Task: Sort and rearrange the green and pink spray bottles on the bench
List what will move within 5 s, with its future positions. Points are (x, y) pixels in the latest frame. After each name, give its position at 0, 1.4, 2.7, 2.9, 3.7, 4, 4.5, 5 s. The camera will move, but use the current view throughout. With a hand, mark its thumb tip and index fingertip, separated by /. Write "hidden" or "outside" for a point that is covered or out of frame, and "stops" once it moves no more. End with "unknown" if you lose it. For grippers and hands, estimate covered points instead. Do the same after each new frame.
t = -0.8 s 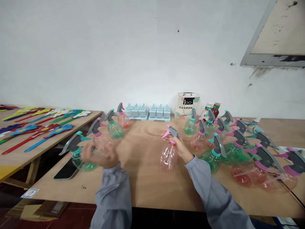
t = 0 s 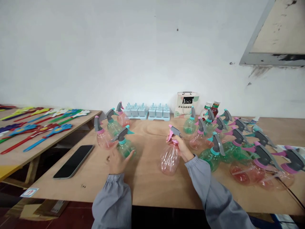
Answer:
pink spray bottle: (171, 154) (173, 160) (221, 173) (218, 170) (217, 164) stops
green spray bottle: (125, 146) (137, 145) (136, 146) (136, 146) (138, 147) (150, 149) (159, 156) (164, 158)
pink spray bottle: (104, 136) (104, 136) (104, 136) (104, 136) (104, 136) (104, 136) (104, 136) (120, 137)
left hand: (132, 148)/(118, 142) (142, 150)/(130, 142) unknown
right hand: (171, 137)/(169, 137) (170, 142)/(167, 143) (223, 159)/(222, 155) (219, 154)/(218, 150) unknown

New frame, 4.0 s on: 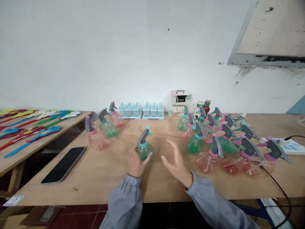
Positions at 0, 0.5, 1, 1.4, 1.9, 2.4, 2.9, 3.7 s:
green spray bottle: (144, 148) (154, 154) (158, 155) (157, 155) (156, 155) (155, 155) (154, 157) (163, 135)
pink spray bottle: (97, 137) (97, 137) (113, 137) (123, 137) (124, 137) stops
left hand: (149, 153)/(138, 146) (127, 147)/(120, 143) unknown
right hand: (163, 159)/(167, 141) (152, 141)/(151, 131) (158, 140)/(154, 136) (159, 139)/(156, 136) (160, 140)/(157, 137) (160, 139)/(158, 135) (158, 140)/(155, 139) (157, 139)/(166, 131)

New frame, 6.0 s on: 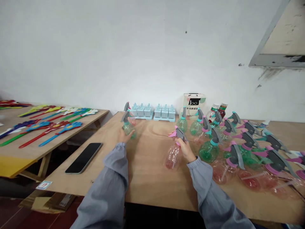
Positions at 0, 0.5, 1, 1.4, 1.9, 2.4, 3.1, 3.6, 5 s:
pink spray bottle: (174, 153) (172, 160) (172, 161) (174, 162) (174, 161) (181, 151) (188, 141) (187, 137) (184, 132)
green spray bottle: hidden (148, 143) (149, 143) (149, 144) (149, 144) (149, 144) (149, 143) (149, 144) (166, 155)

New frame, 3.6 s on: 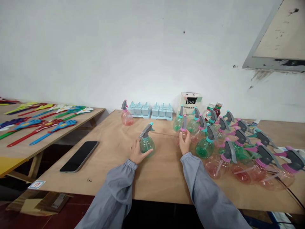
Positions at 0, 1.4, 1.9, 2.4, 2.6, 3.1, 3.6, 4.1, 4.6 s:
green spray bottle: (146, 142) (163, 152) (165, 152) (169, 157) stops
pink spray bottle: (127, 115) (127, 115) (136, 129) (145, 143) (146, 146) stops
left hand: (151, 149)/(142, 138) (146, 136)/(141, 133) unknown
right hand: (181, 134)/(184, 129) (159, 143)/(159, 133) (162, 146)/(159, 135) (169, 140)/(164, 132) (169, 140)/(164, 132) (170, 141)/(165, 134) (170, 142)/(169, 138) (171, 142)/(169, 140) (172, 141)/(171, 139)

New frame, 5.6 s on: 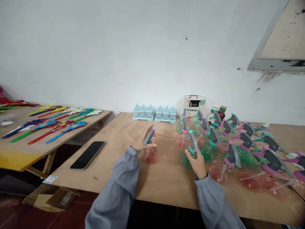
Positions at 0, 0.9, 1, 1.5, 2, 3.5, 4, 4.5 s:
green spray bottle: (190, 155) (190, 154) (189, 154) (190, 155) (190, 155) (190, 155) (186, 157) (181, 155)
pink spray bottle: (151, 149) (159, 156) (159, 157) (158, 160) (159, 156) (138, 145) (134, 132) (130, 119)
left hand: (156, 145)/(154, 128) (162, 133)/(161, 138) (163, 134)/(163, 138) (166, 140)/(167, 141) (165, 139)/(164, 140) (144, 147)/(136, 139) unknown
right hand: (185, 150)/(188, 146) (183, 158)/(191, 149) (183, 158)/(191, 150) (184, 157)/(191, 150) (183, 158)/(191, 150) (183, 158)/(191, 150) (180, 163)/(187, 151) (177, 162)/(184, 149)

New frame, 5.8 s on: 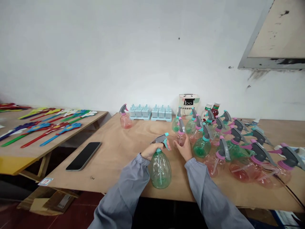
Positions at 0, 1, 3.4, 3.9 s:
pink spray bottle: (181, 136) (182, 141) (176, 145) (166, 149)
green spray bottle: (160, 165) (162, 165) (116, 126) (116, 126)
left hand: (163, 148)/(167, 146) (165, 147)/(168, 144) (161, 142)/(152, 128) (169, 137)/(168, 129)
right hand: (174, 140)/(183, 133) (176, 145)/(184, 137) (170, 151)/(179, 141) (162, 164)/(173, 143)

